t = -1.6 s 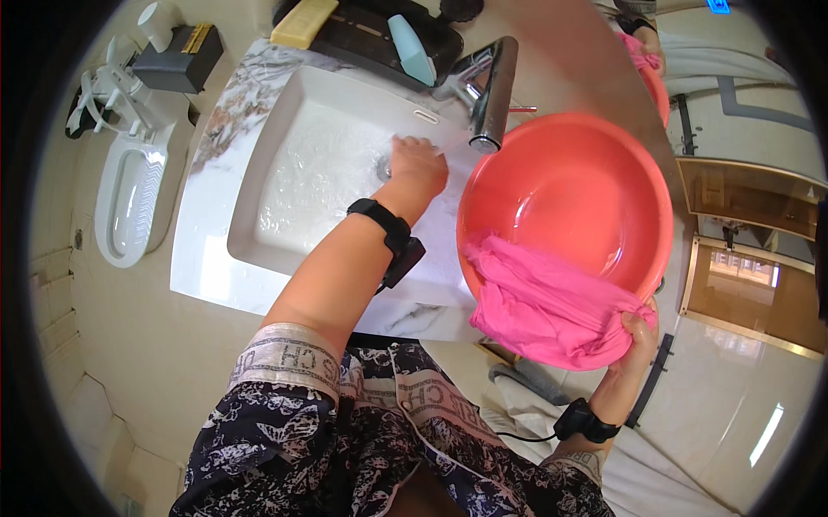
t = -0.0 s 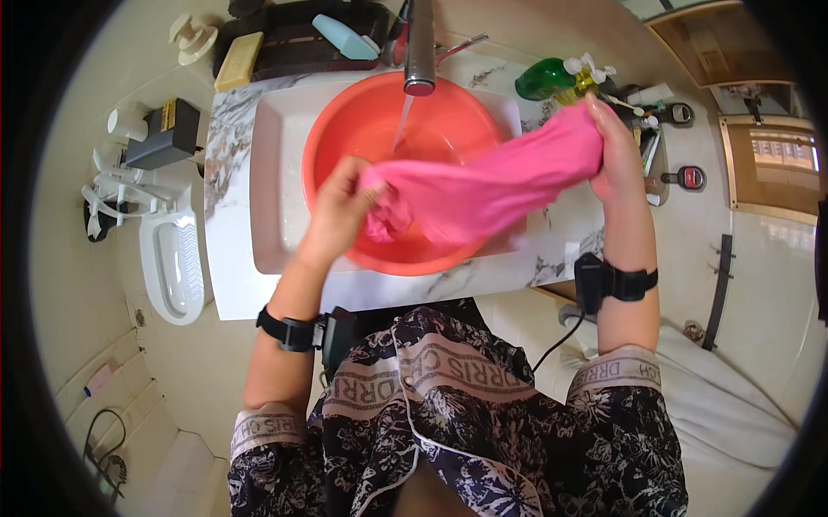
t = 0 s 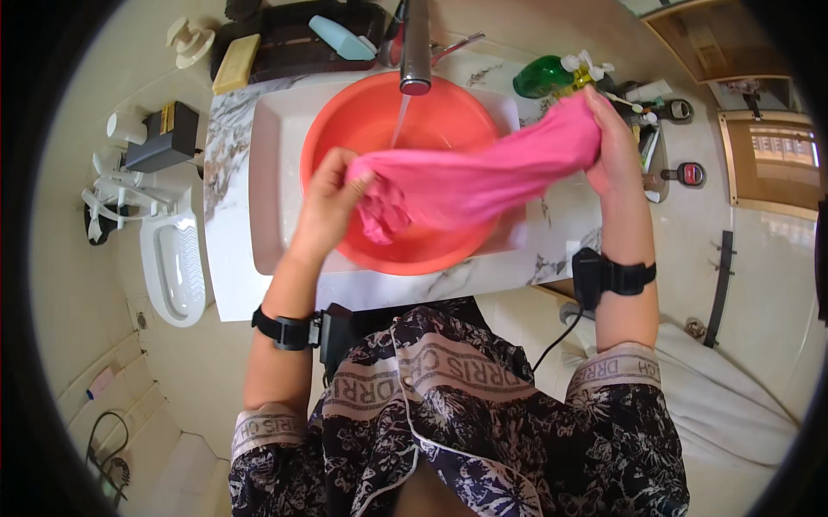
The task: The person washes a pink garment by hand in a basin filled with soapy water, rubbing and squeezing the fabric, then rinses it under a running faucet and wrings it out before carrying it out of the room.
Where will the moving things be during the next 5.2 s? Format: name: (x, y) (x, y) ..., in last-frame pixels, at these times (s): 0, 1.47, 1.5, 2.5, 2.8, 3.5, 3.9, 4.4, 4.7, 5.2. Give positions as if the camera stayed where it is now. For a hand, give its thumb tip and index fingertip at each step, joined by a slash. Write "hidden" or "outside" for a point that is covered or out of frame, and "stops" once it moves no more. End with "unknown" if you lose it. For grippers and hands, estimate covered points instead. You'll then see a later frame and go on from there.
pink garment: (476, 181) (406, 183) (408, 186) (456, 114) (400, 187) (463, 156) (424, 199) (548, 132) (491, 117) (421, 169)
left hand: (369, 173)/(366, 174) (381, 218)/(398, 209) (380, 212)/(400, 202) (339, 117)/(355, 95) (395, 151)/(415, 145) (369, 117)/(382, 98) (505, 127)/(490, 82) (415, 198)/(416, 171) (306, 143)/(304, 138) (372, 221)/(378, 204)
right hand: (587, 90)/(574, 87) (435, 180)/(430, 157) (434, 177)/(428, 155) (544, 108)/(539, 100) (422, 182)/(428, 154) (516, 94)/(515, 83) (451, 148)/(443, 92) (709, 76)/(695, 19) (702, 72)/(698, 42) (527, 178)/(516, 149)

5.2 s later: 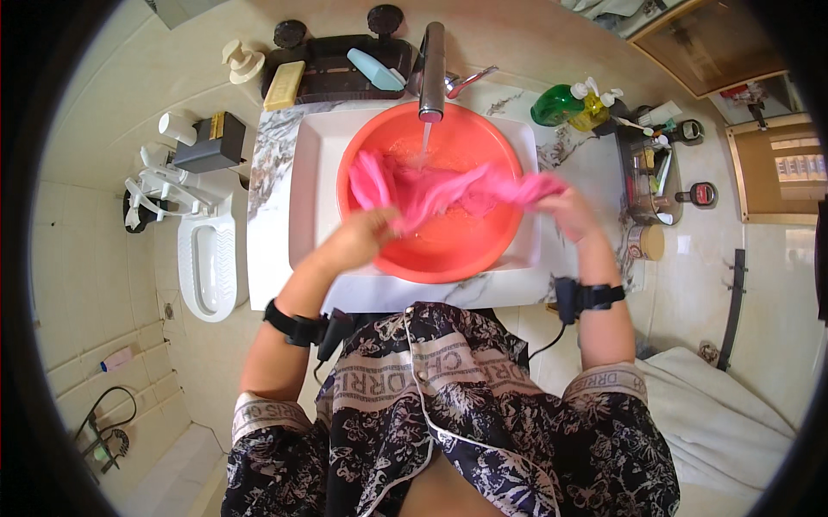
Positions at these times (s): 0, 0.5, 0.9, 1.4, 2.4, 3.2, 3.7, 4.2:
pink garment: (440, 191) (425, 188) (411, 193) (396, 208) (417, 196) (408, 207) (413, 219) (427, 187)
left hand: (394, 234)/(401, 220) (411, 216)/(402, 182) (417, 223)/(406, 190) (363, 189)/(395, 187) (424, 238)/(423, 210) (427, 251)/(420, 226) (428, 249)/(421, 222) (424, 212)/(408, 203)
right hand: (537, 203)/(528, 176) (440, 195)/(452, 164) (422, 205)/(427, 180) (390, 206)/(393, 189) (415, 162)/(415, 143) (409, 213)/(402, 196) (424, 221)/(414, 193) (435, 159)/(429, 142)

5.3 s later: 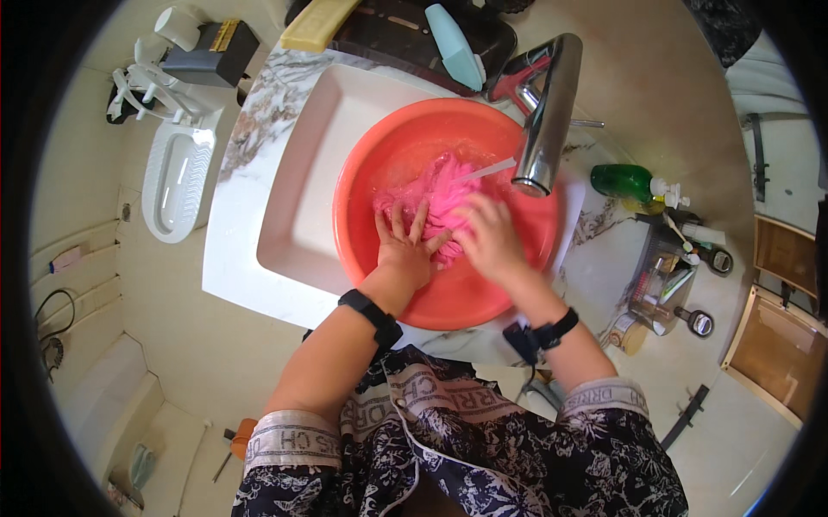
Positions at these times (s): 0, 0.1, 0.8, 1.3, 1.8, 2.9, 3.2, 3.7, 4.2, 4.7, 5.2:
pink garment: (437, 204) (440, 201) (440, 197) (455, 217) (453, 218) (484, 302) (529, 317) (461, 262) (638, 397) (474, 210) (439, 196)
left hand: (445, 265)/(446, 230) (441, 266)/(442, 232) (434, 263)/(450, 237) (413, 191)/(403, 179) (423, 211)/(423, 202) (597, 384)/(617, 343) (643, 49)/(621, 3) (433, 228)/(443, 212) unknown
right hand: (458, 235)/(456, 212) (442, 236)/(441, 208) (443, 203)/(445, 174) (558, 117)/(556, 118) (496, 203)/(494, 186) (503, 312)/(465, 269) (631, 303)/(616, 284) (522, 295)/(523, 258) (720, 384)/(728, 335) (518, 206)/(531, 194) (442, 211)/(456, 183)

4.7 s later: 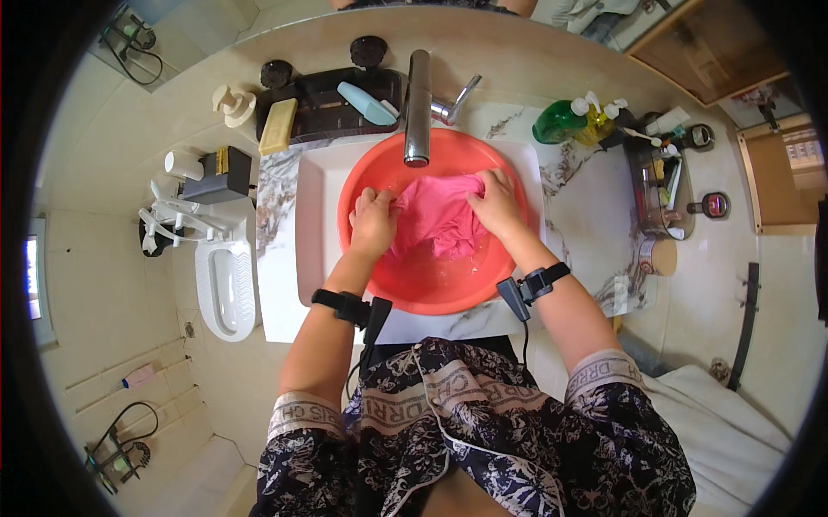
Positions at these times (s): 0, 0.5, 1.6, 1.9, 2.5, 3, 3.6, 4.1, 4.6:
pink garment: (437, 213) (420, 219) (459, 204) (419, 208) (420, 225) (455, 267) (454, 247) (451, 234) (443, 233)
left hand: (400, 214)/(400, 209) (423, 229)/(416, 211) (413, 220)/(407, 190) (382, 187)/(390, 155) (366, 226)/(392, 230) (410, 216)/(439, 216) (431, 234)/(454, 226) (463, 239)/(455, 235) (452, 255)/(433, 229)
right hand: (470, 194)/(476, 179) (428, 230)/(430, 204) (402, 206)/(404, 206) (439, 239)/(466, 195) (432, 216)/(438, 194) (476, 302)/(474, 259) (467, 223)/(440, 223) (434, 201)/(432, 195) (443, 215)/(427, 195)

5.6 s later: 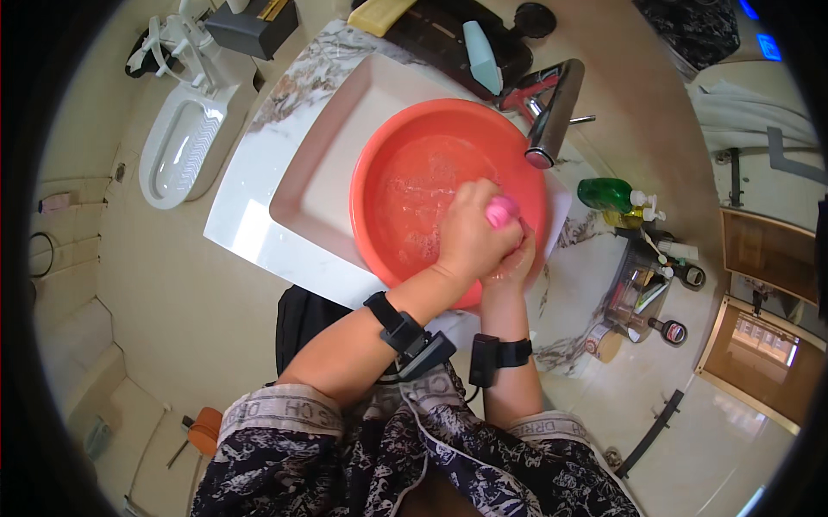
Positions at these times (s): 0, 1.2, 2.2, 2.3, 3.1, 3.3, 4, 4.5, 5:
pink garment: (499, 215) (479, 267) (438, 210) (432, 214) (464, 270) (516, 267) (527, 258) (440, 204) (394, 137)
left hand: (505, 219)/(497, 204) (503, 332)/(500, 322) (414, 178)/(432, 153) (386, 148)/(414, 146) (456, 185)/(497, 219) (485, 178)/(552, 216) (544, 260)/(551, 240) (443, 166)/(442, 165) (357, 114)/(386, 103)
right hand: (520, 219)/(505, 207) (464, 255)/(454, 257) (479, 191)/(476, 187) (478, 194)/(477, 190) (447, 349)/(448, 343) (489, 335)/(494, 354) (549, 222)/(523, 201) (470, 194)/(451, 186) (462, 229)/(475, 200)

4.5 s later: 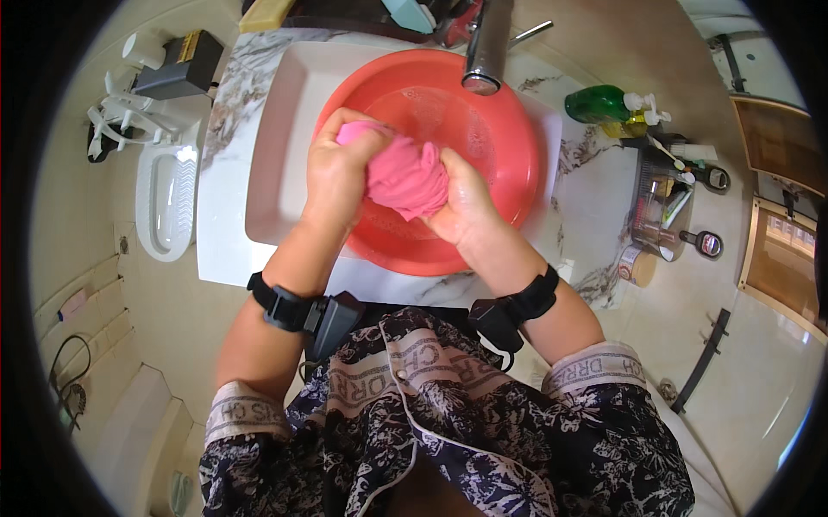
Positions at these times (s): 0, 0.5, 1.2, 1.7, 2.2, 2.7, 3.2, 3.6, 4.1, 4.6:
pink garment: (401, 171) (333, 120) (333, 112) (348, 112) (311, 113) (195, 184) (219, 172) (208, 183) (196, 197) (194, 202)
left hand: (385, 131)/(385, 131) (286, 114)/(311, 91) (274, 110)/(306, 80) (276, 106)/(294, 97) (236, 115)/(257, 98) (145, 213)/(162, 182) (165, 198)/(181, 169) unknown
right hand: (436, 149)/(411, 147) (446, 185)/(454, 150) (323, 184)/(323, 174) (392, 168)/(396, 172) (492, 151)/(492, 153) (464, 164)/(470, 164) (481, 185)/(488, 160) (505, 176)/(514, 160) (612, 166)/(620, 123) (585, 167)/(603, 177)

